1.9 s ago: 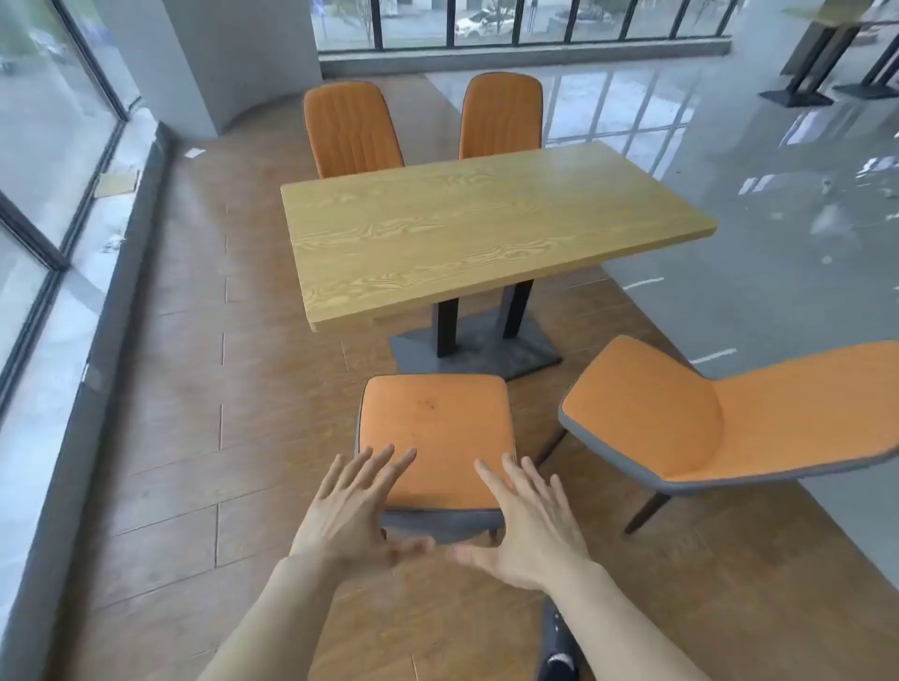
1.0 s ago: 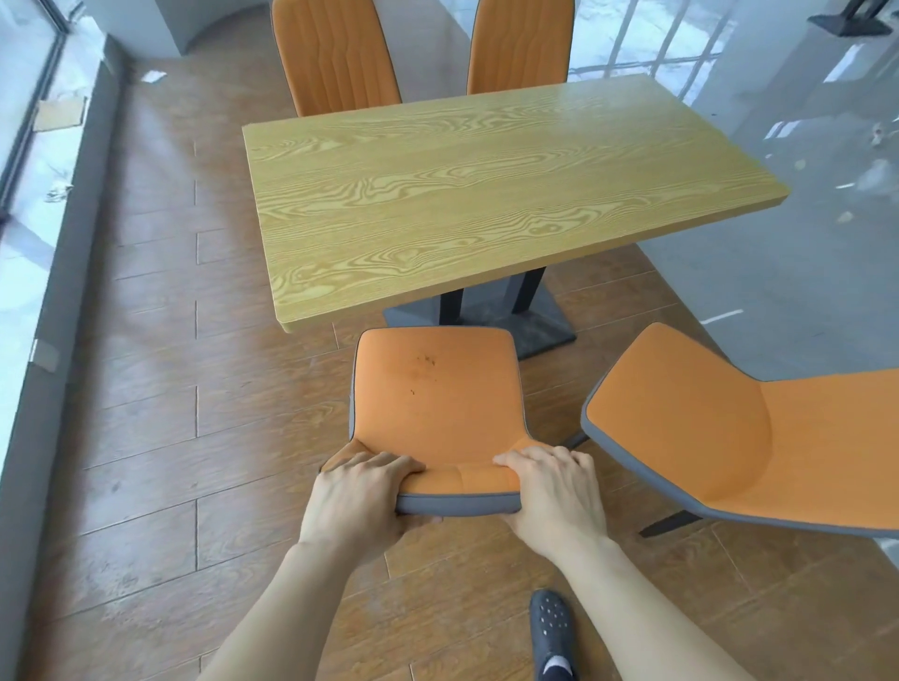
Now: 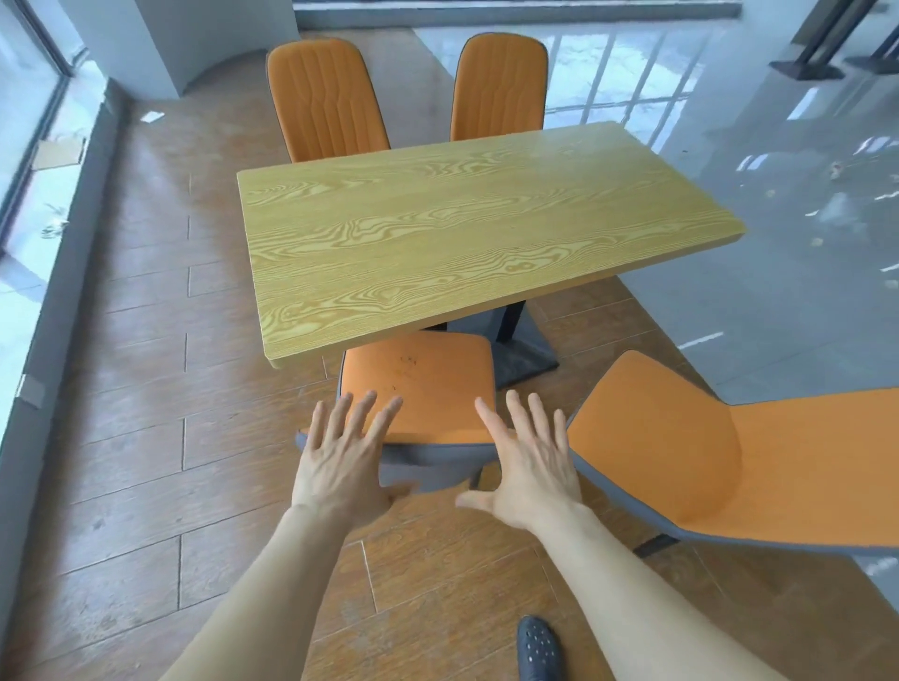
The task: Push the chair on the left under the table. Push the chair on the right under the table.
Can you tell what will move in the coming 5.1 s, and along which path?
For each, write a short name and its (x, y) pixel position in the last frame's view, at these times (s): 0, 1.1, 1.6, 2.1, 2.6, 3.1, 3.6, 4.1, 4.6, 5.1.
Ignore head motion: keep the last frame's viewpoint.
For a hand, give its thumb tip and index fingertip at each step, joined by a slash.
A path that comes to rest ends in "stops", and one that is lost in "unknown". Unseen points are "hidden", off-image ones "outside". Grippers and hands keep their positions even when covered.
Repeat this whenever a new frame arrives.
orange chair with gray back: (709, 456) (709, 456) (709, 456) (709, 456) (727, 450) (708, 407) (660, 356) (670, 348) (704, 310) (704, 310)
left hand: (421, 476)/(395, 390) outside outside outside outside (898, 443)/(861, 405) (767, 382)/(752, 351) (751, 384)/(730, 351) outside/(830, 262) outside
right hand: (451, 496)/(484, 391) outside outside outside outside outside/(866, 383) (787, 375)/(769, 340) (773, 377)/(756, 342) outside/(866, 259) outside

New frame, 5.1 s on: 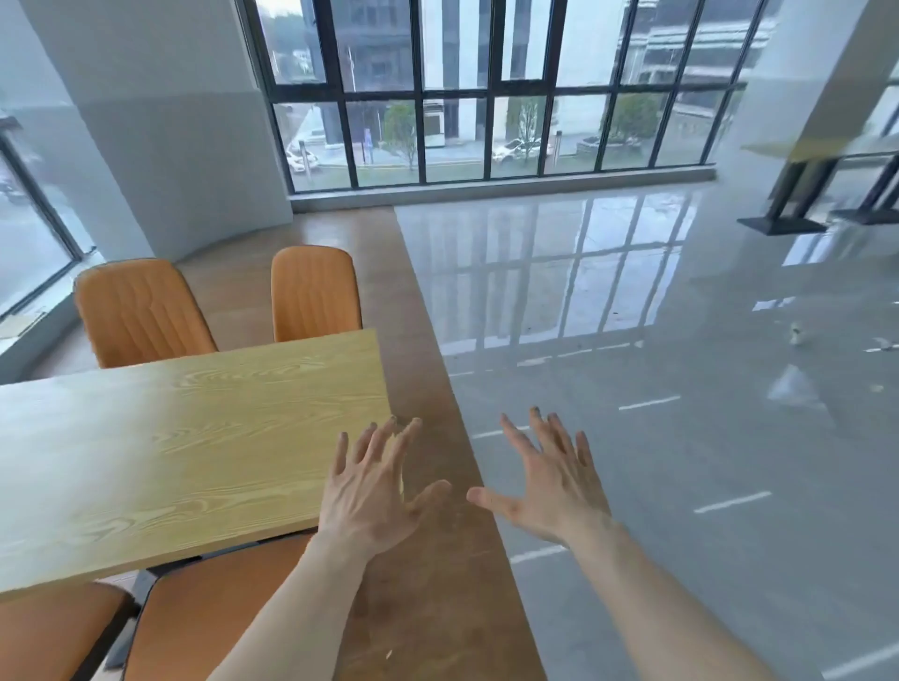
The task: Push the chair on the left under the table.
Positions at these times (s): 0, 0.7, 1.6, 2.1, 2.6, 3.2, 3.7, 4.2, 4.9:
orange chair with gray back: (316, 292) (316, 292) (316, 292) (316, 292) (316, 292) (316, 292) (316, 292) (301, 313) (295, 359)
left hand: (448, 478)/(417, 412) (483, 238)/(460, 212) (432, 167)/(411, 153) (356, 157)/(334, 146) (319, 166)/(297, 160) (324, 215)/(315, 221) (317, 242)/(313, 257) (302, 250)/(305, 269) (295, 267)/(298, 288)
right hand: (470, 489)/(506, 408) (501, 240)/(520, 211) (442, 164)/(442, 146) (364, 155)/(354, 139) (323, 165)/(299, 150) (322, 218)/(292, 210) (312, 251)/(287, 253) (292, 266)/(283, 274) (281, 284)/(273, 293)

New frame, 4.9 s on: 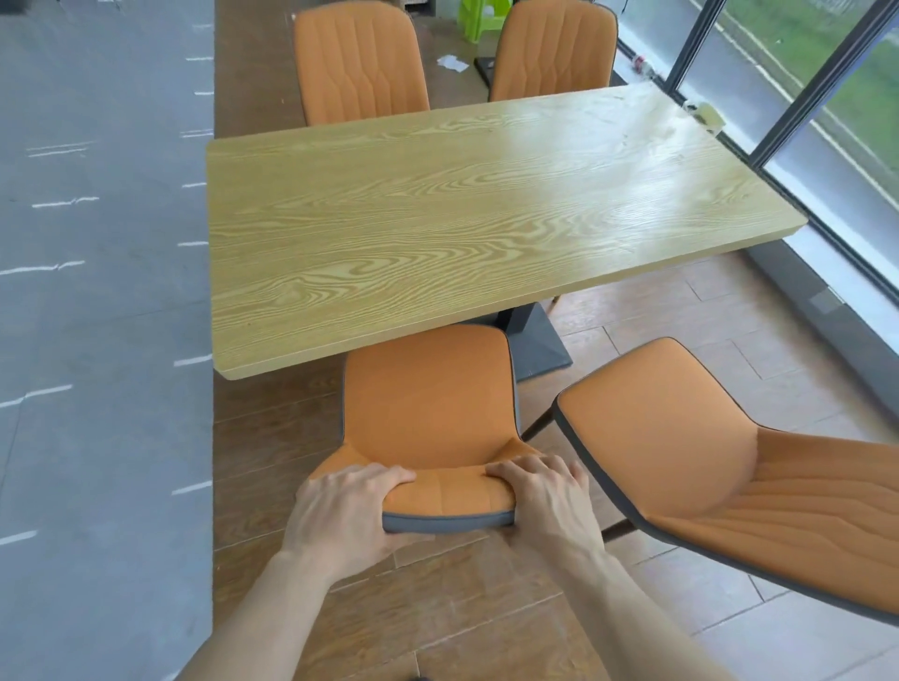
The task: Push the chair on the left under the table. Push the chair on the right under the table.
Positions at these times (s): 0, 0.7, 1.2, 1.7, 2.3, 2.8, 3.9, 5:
orange chair with gray back: (716, 463) (716, 463) (716, 463) (716, 463) (697, 431) (665, 388) (654, 401) (673, 378)
left hand: (437, 536)/(414, 469) (765, 561)/(680, 449) outside outside outside outside/(841, 382) outside/(854, 405) (589, 500)/(518, 425)
right hand: (490, 525)/(487, 461) (784, 563)/(804, 453) outside outside outside outside/(852, 366) outside/(881, 400) (619, 538)/(593, 431)

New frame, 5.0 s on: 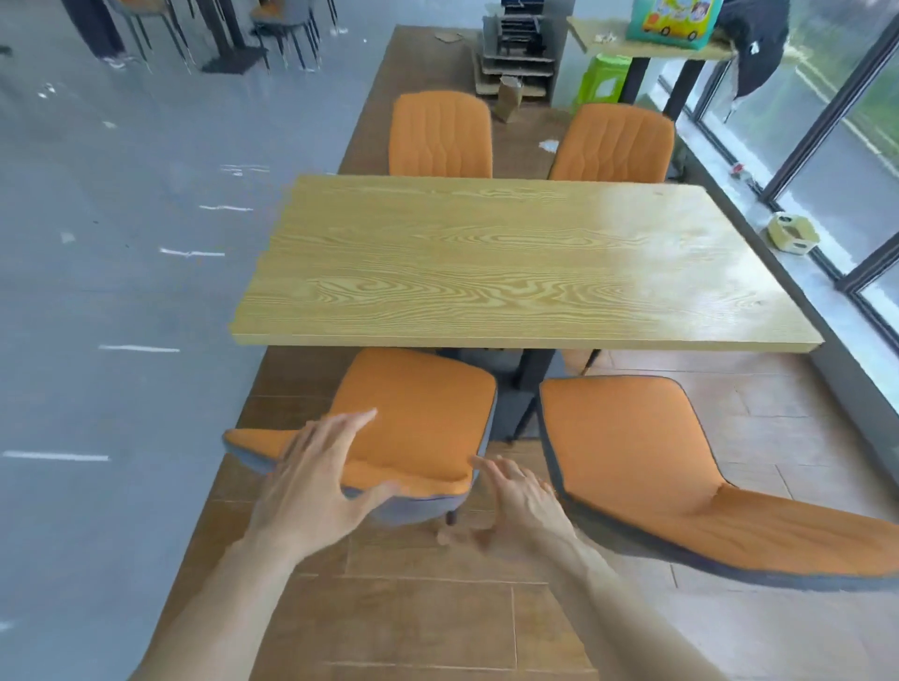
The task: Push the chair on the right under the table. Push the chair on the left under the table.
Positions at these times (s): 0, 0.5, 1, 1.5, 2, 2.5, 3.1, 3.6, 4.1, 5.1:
orange chair with gray back: (400, 435) (387, 434) (397, 447) (412, 461) (423, 454) stops
left hand: (399, 478)/(374, 406) (284, 486)/(289, 428) (332, 521)/(318, 481) (373, 548)/(356, 487) (344, 505)/(337, 442) (54, 282)/(59, 239) (26, 100)/(17, 70) (132, 26)/(128, 4) outside (456, 12)/(481, 5)
right hand: (437, 534)/(469, 449) (331, 508)/(366, 450) (391, 533)/(404, 475) (441, 543)/(431, 487) (378, 486)/(415, 437) (89, 288)/(171, 247) (57, 100)/(112, 82) (154, 31)/(191, 18) outside (455, 20)/(479, 33)

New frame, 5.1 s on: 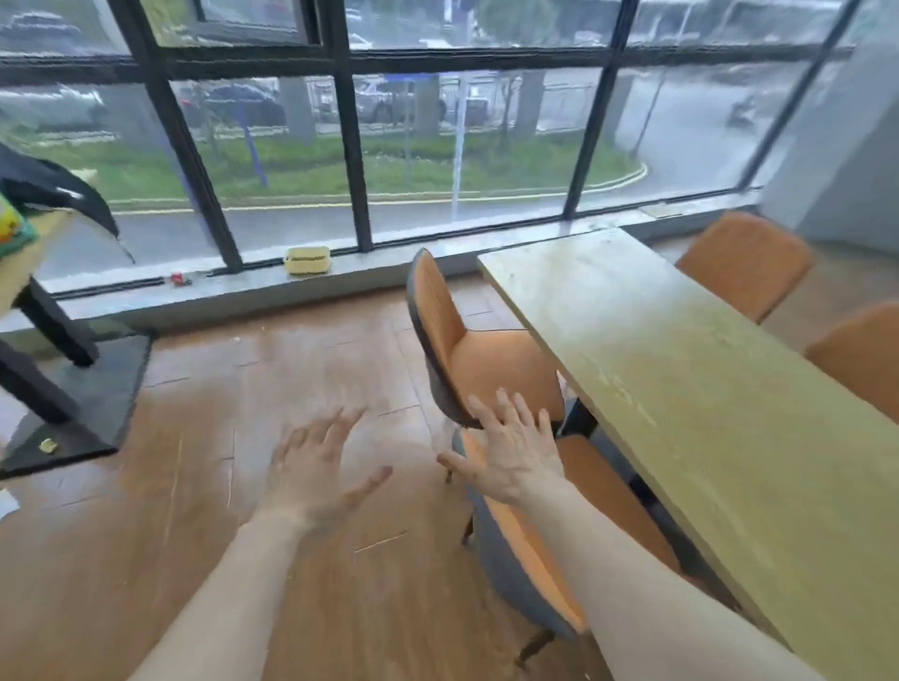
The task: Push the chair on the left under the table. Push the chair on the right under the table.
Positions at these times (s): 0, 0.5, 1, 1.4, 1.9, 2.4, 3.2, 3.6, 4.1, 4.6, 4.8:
orange chair with stained seat: (478, 358) (478, 358) (478, 358) (478, 358) (478, 358) (478, 358) (478, 358) (457, 340) (449, 351) (444, 349) (443, 345)
orange chair with gray back: (562, 541) (562, 541) (562, 541) (534, 504) (535, 516) stops
left hand: (386, 463)/(362, 401) (487, 464)/(504, 409) (465, 493)/(516, 464) (464, 496)/(501, 482) (465, 492)/(501, 481) (457, 467)/(509, 438) (392, 270)/(431, 255) (400, 278)/(423, 273) (380, 308)/(396, 300) (386, 317)/(407, 314) (384, 316)/(402, 313)
right hand: (440, 450)/(474, 392) (522, 484)/(586, 472) (470, 504)/(542, 524) (475, 514)/(534, 539) (478, 518)/(532, 539) (466, 490)/(544, 517) (396, 281)/(446, 297) (404, 303)/(435, 304) (407, 353)/(429, 332) stops

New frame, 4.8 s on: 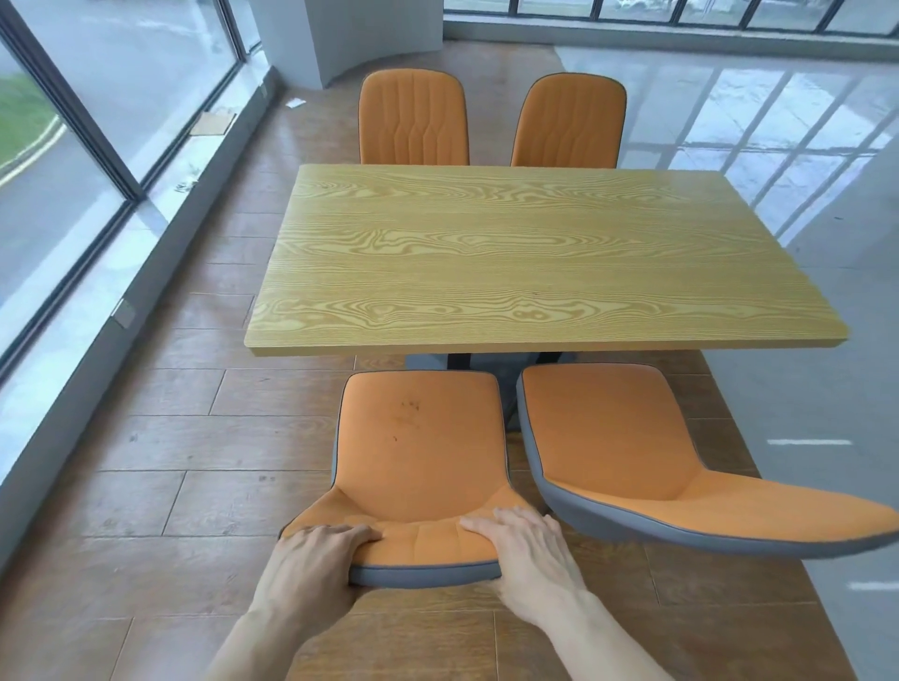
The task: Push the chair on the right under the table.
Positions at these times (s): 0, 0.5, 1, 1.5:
orange chair with stained seat: (421, 480) (411, 474) (410, 477) (395, 488)
left hand: (377, 585)/(379, 540) (359, 567)/(367, 520) (371, 575)/(374, 530) (398, 599)/(380, 492)
right hand: (481, 574)/(463, 503) (468, 567)/(448, 498) (478, 569)/(459, 501) (440, 583)/(484, 481)

